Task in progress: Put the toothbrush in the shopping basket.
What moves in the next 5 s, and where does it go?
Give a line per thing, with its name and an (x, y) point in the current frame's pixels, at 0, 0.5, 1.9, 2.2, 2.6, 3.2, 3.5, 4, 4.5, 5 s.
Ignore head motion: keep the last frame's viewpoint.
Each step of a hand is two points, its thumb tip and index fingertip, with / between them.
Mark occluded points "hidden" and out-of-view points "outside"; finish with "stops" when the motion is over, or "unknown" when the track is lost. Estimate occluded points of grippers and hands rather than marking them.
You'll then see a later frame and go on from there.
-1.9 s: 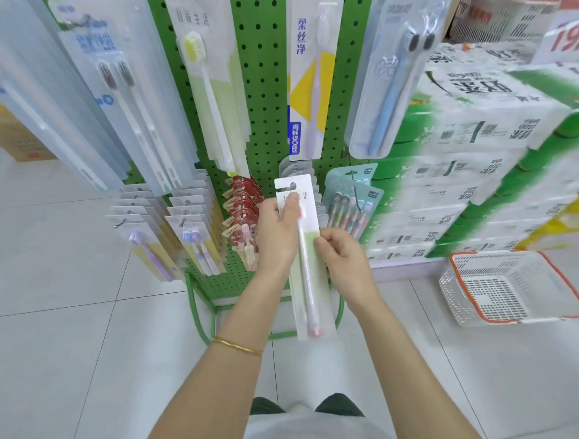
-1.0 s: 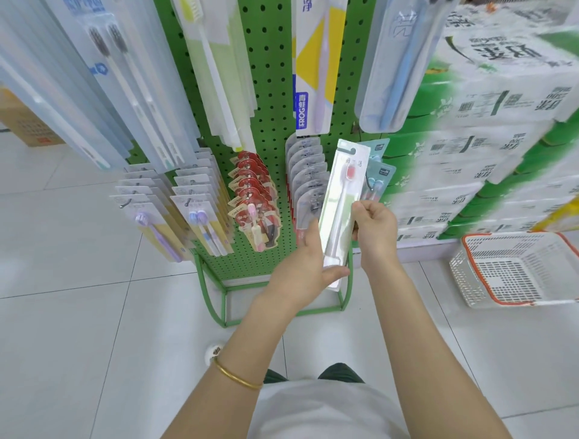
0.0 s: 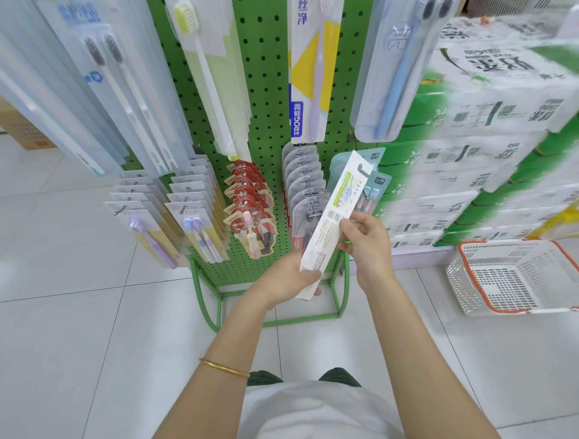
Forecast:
packaged pink toothbrush: (332, 224) (309, 237) (271, 154) (222, 95) (211, 98) (207, 73) (205, 71) (204, 65) stops
packaged lime-green toothbrush: hidden hidden hidden hidden hidden hidden hidden hidden (248, 73) (306, 200)
left hand: (319, 272)/(326, 258) (310, 216)/(311, 223) (246, 82)/(248, 86) (188, 34)/(192, 9) (171, 37)/(175, 14) (173, 28)/(170, 21) (173, 33)/(165, 19) (182, 63)/outside (222, 86)/(214, 43) (305, 153)/(306, 141)
right hand: (342, 221)/(345, 214) (320, 225)/(314, 220) (236, 157)/(267, 129) (214, 77)/(230, 67) (213, 74)/(220, 67) outside outside outside outside (333, 122)/(328, 125)

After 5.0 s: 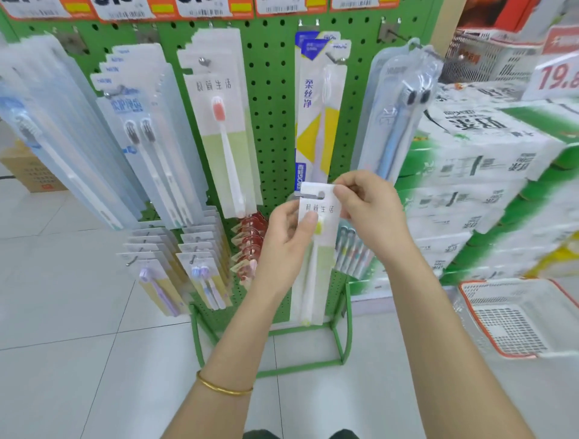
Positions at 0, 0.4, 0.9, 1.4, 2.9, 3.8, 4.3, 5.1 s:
packaged lime-green toothbrush: (315, 255) (315, 285) (327, 287) (351, 265) (327, 278) (300, 276) (264, 193) (222, 154)
left hand: (313, 213)/(313, 202) (313, 229)/(316, 234) (332, 264)/(318, 249) (358, 315)/(330, 271) (331, 298)/(332, 305) (280, 211)/(290, 215) (221, 119)/(246, 131) (194, 107)/(198, 93)
right hand: (337, 185)/(332, 190) (335, 256)/(334, 274) (338, 264)/(339, 278) (367, 255)/(363, 268) (339, 268)/(337, 269) (302, 277)/(294, 266) (234, 206)/(267, 183) (191, 160)/(240, 156)

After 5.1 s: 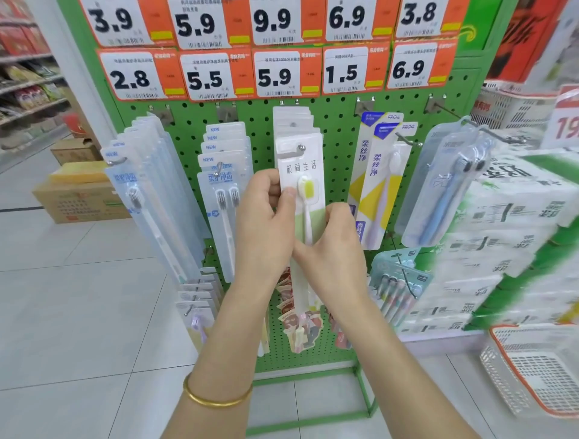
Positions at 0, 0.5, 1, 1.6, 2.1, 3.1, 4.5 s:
packaged lime-green toothbrush: (306, 222) (300, 211) (301, 200) stops
packaged pink toothbrush: hidden hidden hidden hidden (324, 175) (378, 314) (408, 337)
left hand: (289, 185)/(297, 175) (284, 172)/(289, 171) (284, 176)/(274, 149) (296, 184)/(266, 138) (294, 188)/(268, 140) (380, 273)/(375, 272) (425, 418)/(382, 342)
right hand: (280, 228)/(319, 223) (338, 181)/(339, 154) (330, 107)/(305, 106) (320, 116)/(297, 116) (335, 121)/(313, 117) (402, 259)/(390, 242) (421, 323)/(422, 336)

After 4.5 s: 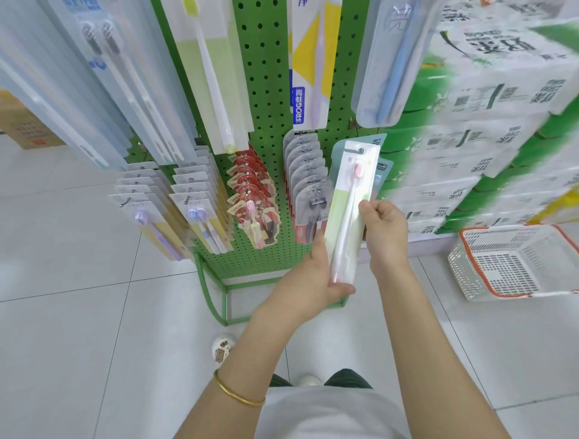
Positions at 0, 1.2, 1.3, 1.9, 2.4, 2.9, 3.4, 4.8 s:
packaged pink toothbrush: (347, 215) (318, 212) (313, 217) (291, 223) (255, 141) (223, 71) (218, 66) (211, 62)
left hand: (353, 282)/(322, 222) (326, 241)/(332, 237) (318, 220)/(324, 222) (269, 148)/(280, 154) (207, 20)/(224, 22) outside outside outside
right hand: (363, 202)/(361, 213) (330, 213)/(324, 212) (326, 214)/(319, 214) (305, 227)/(304, 226) (227, 156)/(238, 132) (181, 77)/(233, 64) (172, 75)/(230, 60) outside

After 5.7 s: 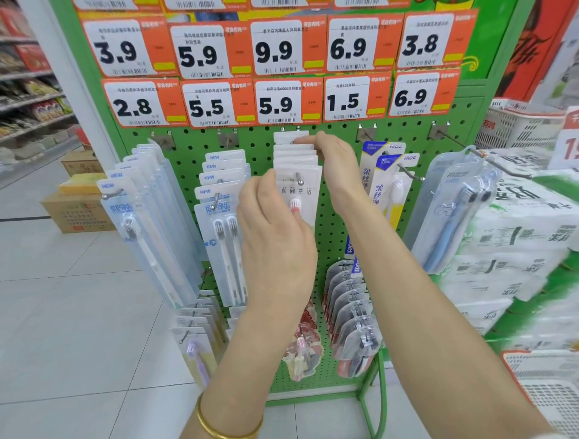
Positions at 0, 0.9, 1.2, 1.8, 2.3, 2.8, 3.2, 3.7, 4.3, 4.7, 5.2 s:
packaged blue toothbrush: hidden (327, 226) (367, 303) (385, 383) (393, 386) (410, 355) (416, 355) (411, 351) (385, 377) (376, 376) (386, 361)
left hand: (290, 211)/(267, 175) (301, 252)/(303, 214) (346, 283)/(339, 258) (374, 321)/(372, 330) (400, 368)/(383, 343) (423, 432)/(380, 361) (405, 430)/(386, 360) (398, 419)/(396, 384) (378, 325)/(369, 320) (364, 301)/(365, 300) (359, 286)/(364, 275)
right hand: (318, 137)/(296, 145) (340, 197)/(326, 180) (396, 258)/(369, 241) (401, 348)/(394, 357) (401, 365)/(405, 385) (419, 350)/(420, 364) (423, 349)/(424, 366) (417, 353)/(422, 351) (394, 367)/(387, 362) (387, 366)/(382, 368) (384, 374)/(360, 344)

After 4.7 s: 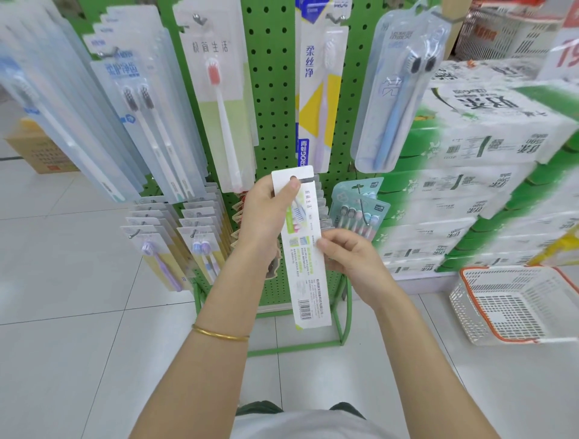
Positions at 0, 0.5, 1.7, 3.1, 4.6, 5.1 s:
packaged blue toothbrush: (303, 248) (304, 226) (226, 126) (224, 107) stops
packaged blue toothbrush: hidden hidden hidden hidden (308, 227) (316, 255)
left hand: (295, 181)/(298, 182) (282, 158)/(289, 148) (189, 46)/(183, 31) (178, 46)/(165, 1) (303, 182)/(300, 173) (310, 196)/(306, 206)
right hand: (316, 241)/(310, 243) (295, 231)/(288, 220) (221, 100)/(225, 99) outside (372, 153)/(321, 161) (336, 245)/(325, 245)

